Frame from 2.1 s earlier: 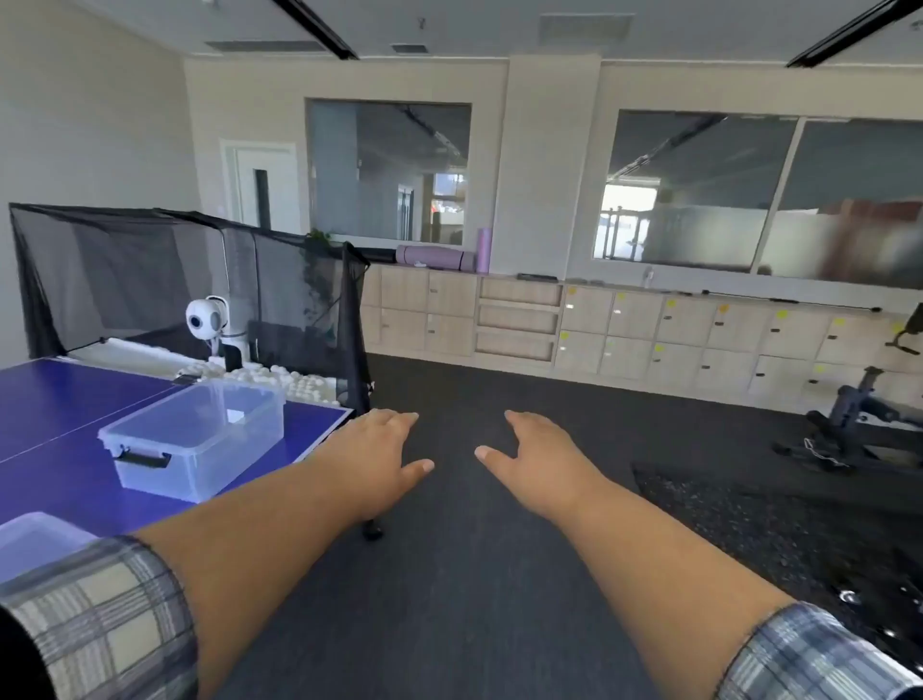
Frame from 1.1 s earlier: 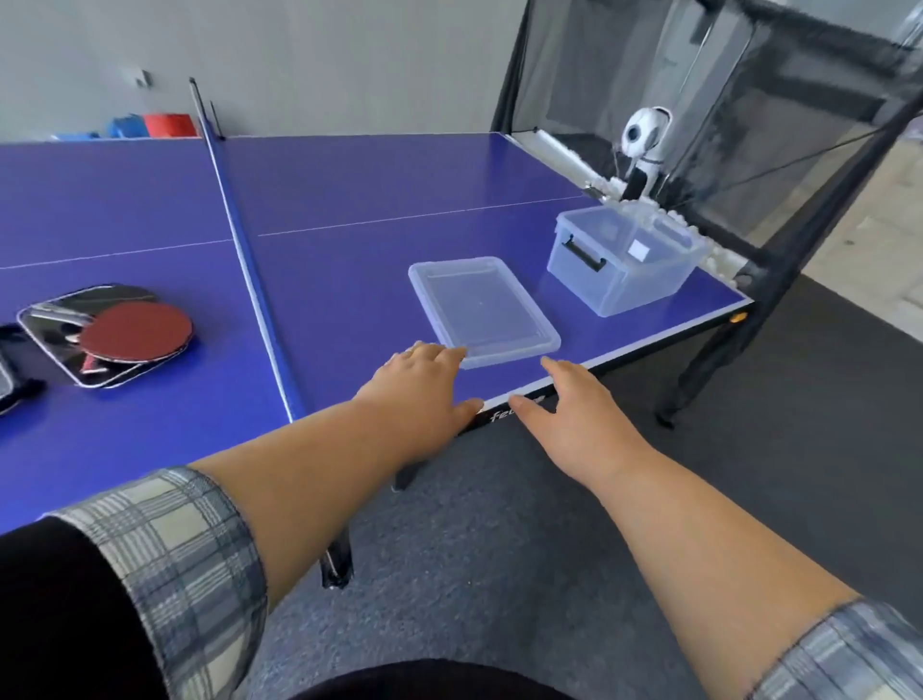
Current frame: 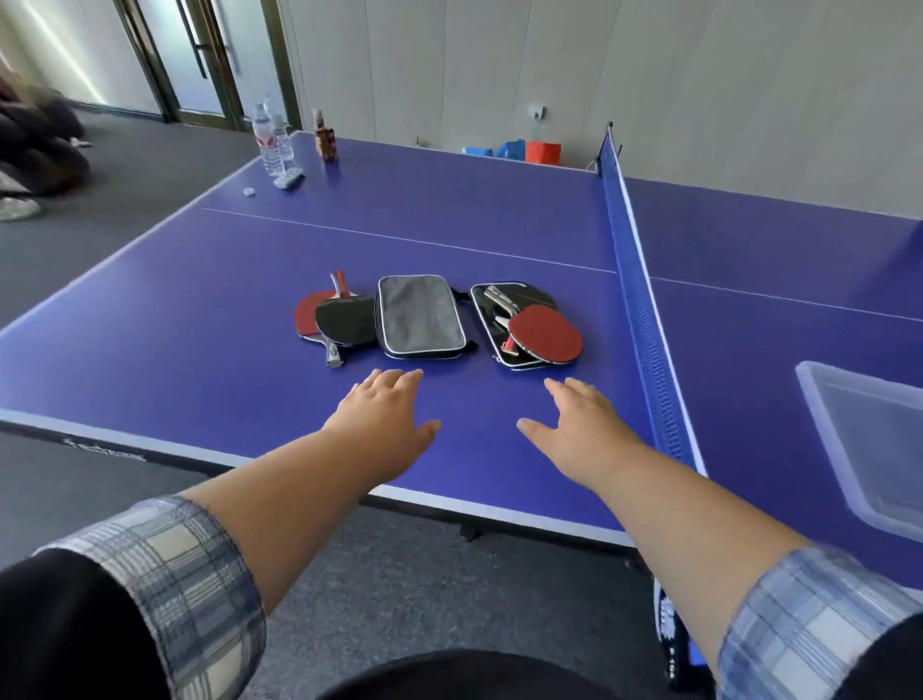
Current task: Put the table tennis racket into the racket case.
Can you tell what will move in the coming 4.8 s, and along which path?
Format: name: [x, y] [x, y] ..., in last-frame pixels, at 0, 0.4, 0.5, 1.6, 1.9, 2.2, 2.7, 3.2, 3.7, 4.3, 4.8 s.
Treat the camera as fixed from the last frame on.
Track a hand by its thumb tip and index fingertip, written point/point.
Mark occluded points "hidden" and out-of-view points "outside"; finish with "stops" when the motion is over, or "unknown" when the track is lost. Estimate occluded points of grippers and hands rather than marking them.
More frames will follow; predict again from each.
gray zippered racket case: [421, 315] [421, 315] [421, 315] [423, 323] [420, 339] [404, 387] [379, 410] [382, 388] [423, 403] [434, 426] [442, 445]
left hand: [439, 415]/[413, 361] [395, 391]/[376, 355] [393, 379]/[375, 346] [390, 334]/[388, 328] [378, 349]/[383, 333] [353, 380]/[365, 357] [333, 406]/[338, 399] [377, 372]/[387, 378] [437, 419]/[454, 404] [471, 459]/[496, 440] [465, 431]/[476, 419]
right hand: [520, 417]/[552, 374] [458, 383]/[488, 354] [451, 370]/[479, 344] [444, 321]/[465, 323] [441, 336]/[455, 339] [417, 393]/[433, 405] [364, 430]/[419, 414] [374, 418]/[387, 375] [472, 423]/[484, 409] [512, 477]/[531, 443] [486, 449]/[489, 439]

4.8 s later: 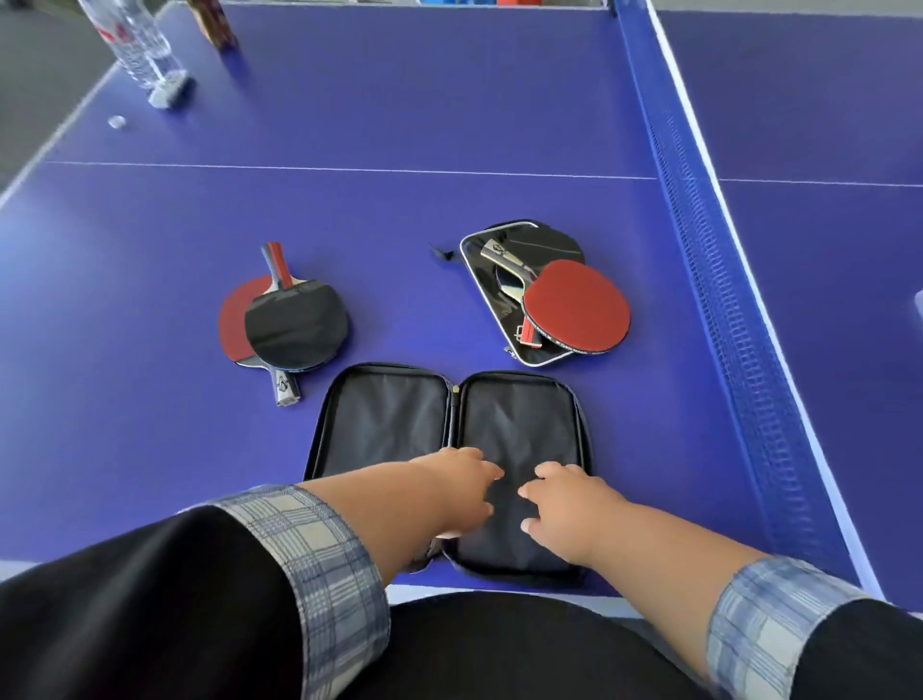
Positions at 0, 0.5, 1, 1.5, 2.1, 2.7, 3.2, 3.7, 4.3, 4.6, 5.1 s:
plain black racket with red-striped handle: [296, 323] [296, 323] [296, 323] [305, 310] [368, 421] [383, 431] [386, 431] [392, 440] [392, 439] [388, 436] [381, 470]
left hand: [489, 500]/[500, 464] [315, 402]/[307, 363] [255, 321]/[257, 323] [263, 298]/[255, 283] [333, 396]/[342, 376] [353, 399]/[353, 393] [374, 385]/[386, 360] [375, 402]/[385, 357] [359, 436]/[376, 377] [360, 419]/[376, 364] [415, 360]/[422, 319]
right hand: [522, 514]/[520, 483] [369, 390]/[380, 368] [315, 323]/[351, 314] [330, 304]/[334, 311] [433, 352]/[432, 368] [489, 456]/[478, 465] [350, 534]/[378, 538] [338, 549]/[395, 490] [337, 557]/[394, 498] [378, 515]/[424, 481] [517, 398]/[533, 395]

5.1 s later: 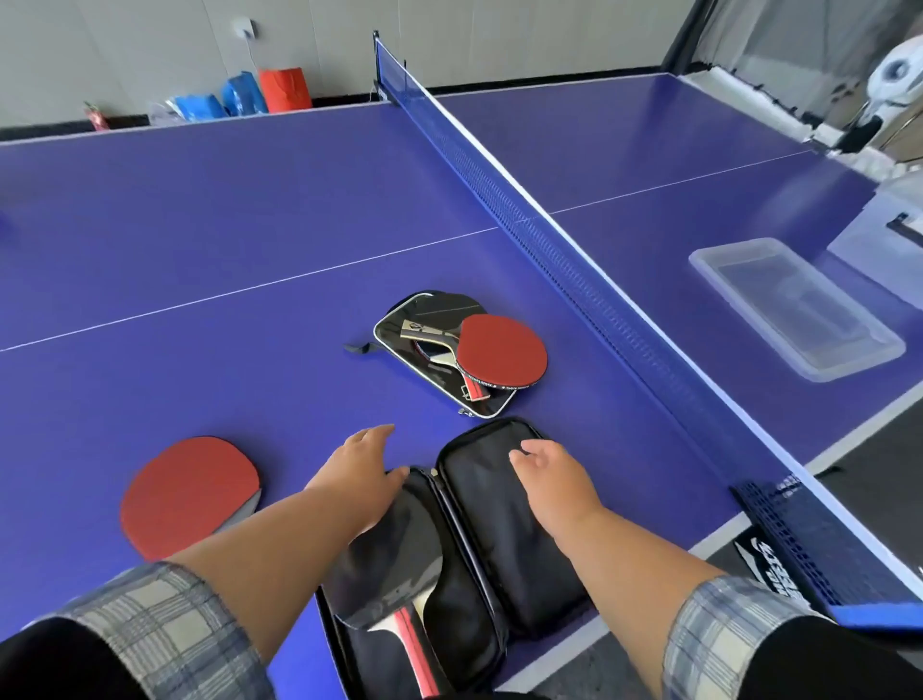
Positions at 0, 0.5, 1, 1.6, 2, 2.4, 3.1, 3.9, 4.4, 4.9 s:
red racket with gray handle: [499, 351] [499, 351] [498, 352] [549, 371] [543, 397] [471, 434] [381, 532] [380, 541] [387, 534] [386, 538]
left hand: [404, 462]/[388, 419] [447, 373]/[434, 340] [449, 360]/[445, 327] [513, 399]/[493, 406] [522, 421]/[528, 435] [438, 491]/[446, 498] [369, 604]/[369, 615] [346, 592]/[323, 566] stops
right hand: [514, 451]/[518, 442] [529, 364]/[532, 377] [530, 382]/[527, 383] [588, 365]/[580, 366] [579, 368]/[576, 379] [515, 426]/[503, 406] [432, 513]/[409, 496] [416, 537]/[416, 488] [425, 527]/[426, 479] [426, 528]/[430, 472]

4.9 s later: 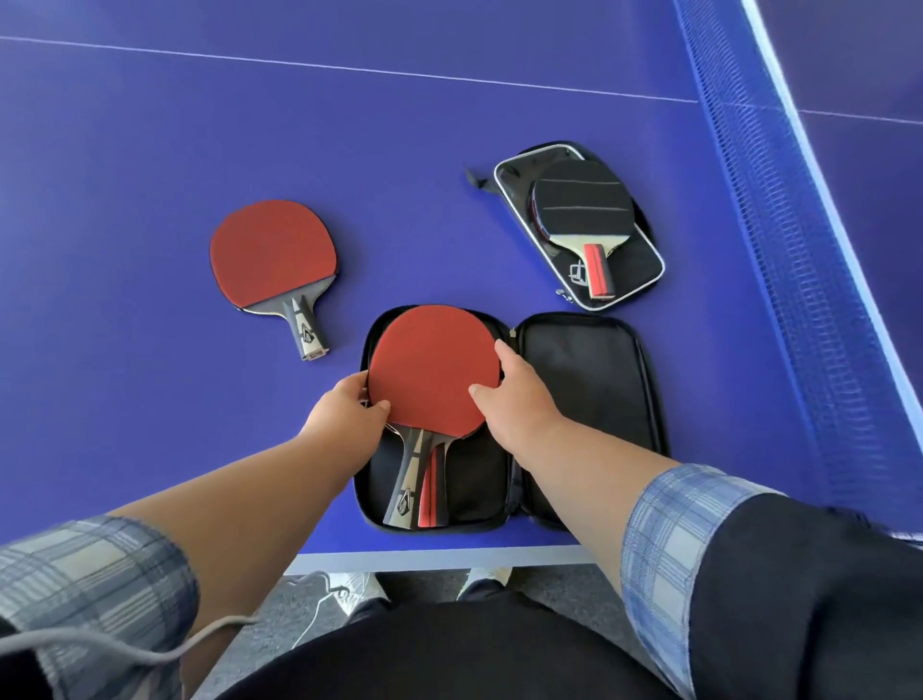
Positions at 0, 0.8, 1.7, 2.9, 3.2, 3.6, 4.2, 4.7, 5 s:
gray zippered racket case: [515, 447] [515, 447] [508, 408] [427, 413] [426, 417] [434, 420] stops
left hand: [380, 396]/[371, 368] [388, 395]/[374, 372] [596, 457]/[597, 414] [355, 399]/[352, 347] [399, 399]/[395, 332] [483, 367]/[476, 315] [471, 374]/[459, 332] [473, 374]/[463, 327] [473, 373]/[464, 325]
right hand: [475, 382]/[500, 334] [473, 382]/[505, 333] [645, 386]/[656, 370] [418, 448]/[405, 394] [429, 437]/[423, 385] [515, 367]/[508, 346] [511, 333]/[526, 347] [465, 278]/[456, 284] [389, 281]/[393, 286]

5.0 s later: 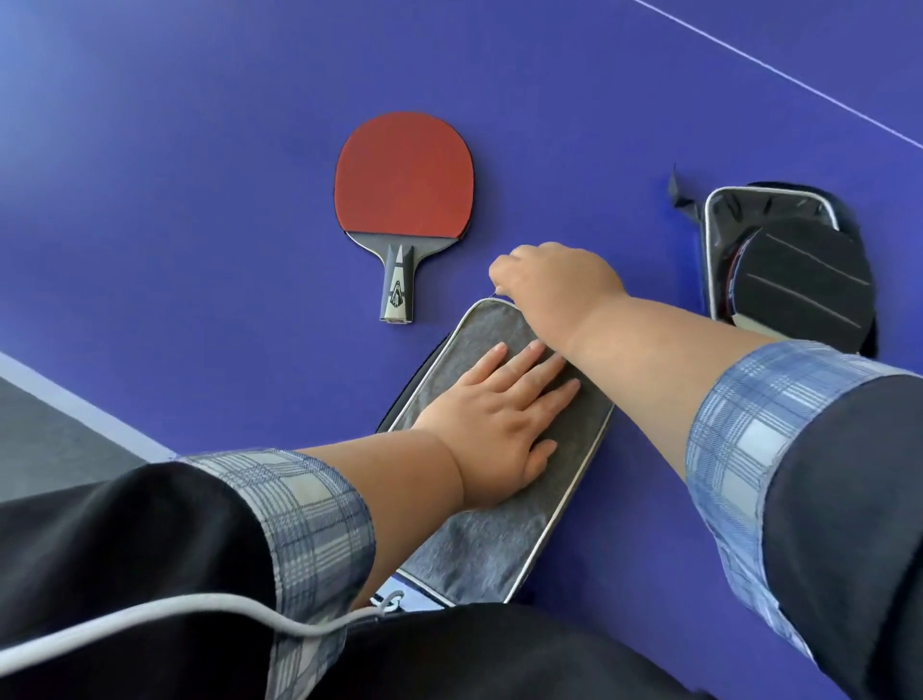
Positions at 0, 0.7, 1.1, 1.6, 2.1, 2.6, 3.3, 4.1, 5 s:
gray zippered racket case: [490, 455] [508, 440] [511, 438] [503, 440] [507, 454] [493, 458] [471, 471] [486, 481] [484, 466]
left hand: [553, 439]/[571, 374] [473, 272]/[501, 257] [475, 274]/[499, 296] [405, 327]/[445, 325] [364, 429]/[400, 418] [369, 414]/[382, 408] [356, 504]/[362, 496] [469, 581]/[480, 558] [414, 416]/[402, 359]
right hand: [514, 276]/[515, 283] [510, 364]/[546, 325] [497, 374]/[546, 328] [496, 374]/[544, 325] [496, 369]/[546, 319] [481, 401]/[474, 340] [474, 385]/[477, 320] [470, 386]/[473, 322] [514, 496]/[561, 479]

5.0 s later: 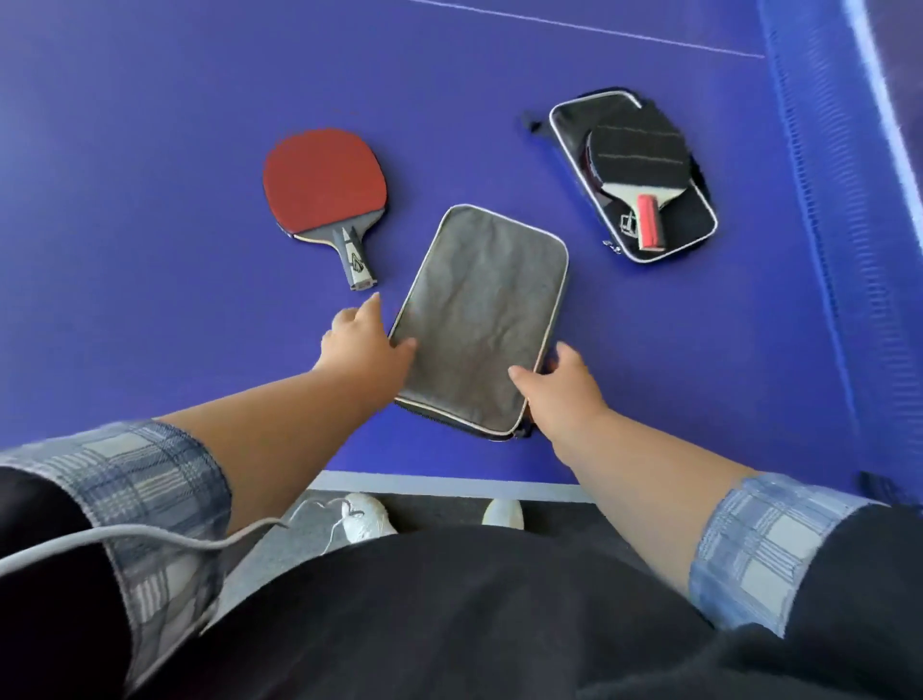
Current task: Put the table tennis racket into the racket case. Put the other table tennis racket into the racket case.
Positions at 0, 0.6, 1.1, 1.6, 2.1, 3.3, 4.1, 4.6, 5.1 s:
gray zippered racket case: [479, 319] [617, 354] [772, 374] [784, 369] stops
black racket with pale lines on its face: [637, 153] [637, 153] [637, 153] [637, 153] [635, 155] [453, 191] stops
glossy black racket case with white logo: [630, 176] [630, 176] [630, 176] [630, 176] [630, 176] [639, 158] [622, 187] [612, 313] [603, 364]
left hand: [411, 336]/[382, 307] [604, 391]/[566, 359] [755, 426]/[720, 402] [657, 350]/[622, 321] [491, 272]/[486, 257] [485, 229]/[466, 183] [579, 250]/[570, 235] [565, 372]/[554, 349] [551, 433]/[529, 406]
right hand: [511, 366]/[540, 347] [676, 387]/[684, 362] [851, 397]/[853, 375] [728, 299]/[752, 261] [621, 230]/[648, 232] [610, 215]/[636, 194] [673, 238]/[674, 240] [653, 375]/[661, 361] [636, 415]/[650, 399]

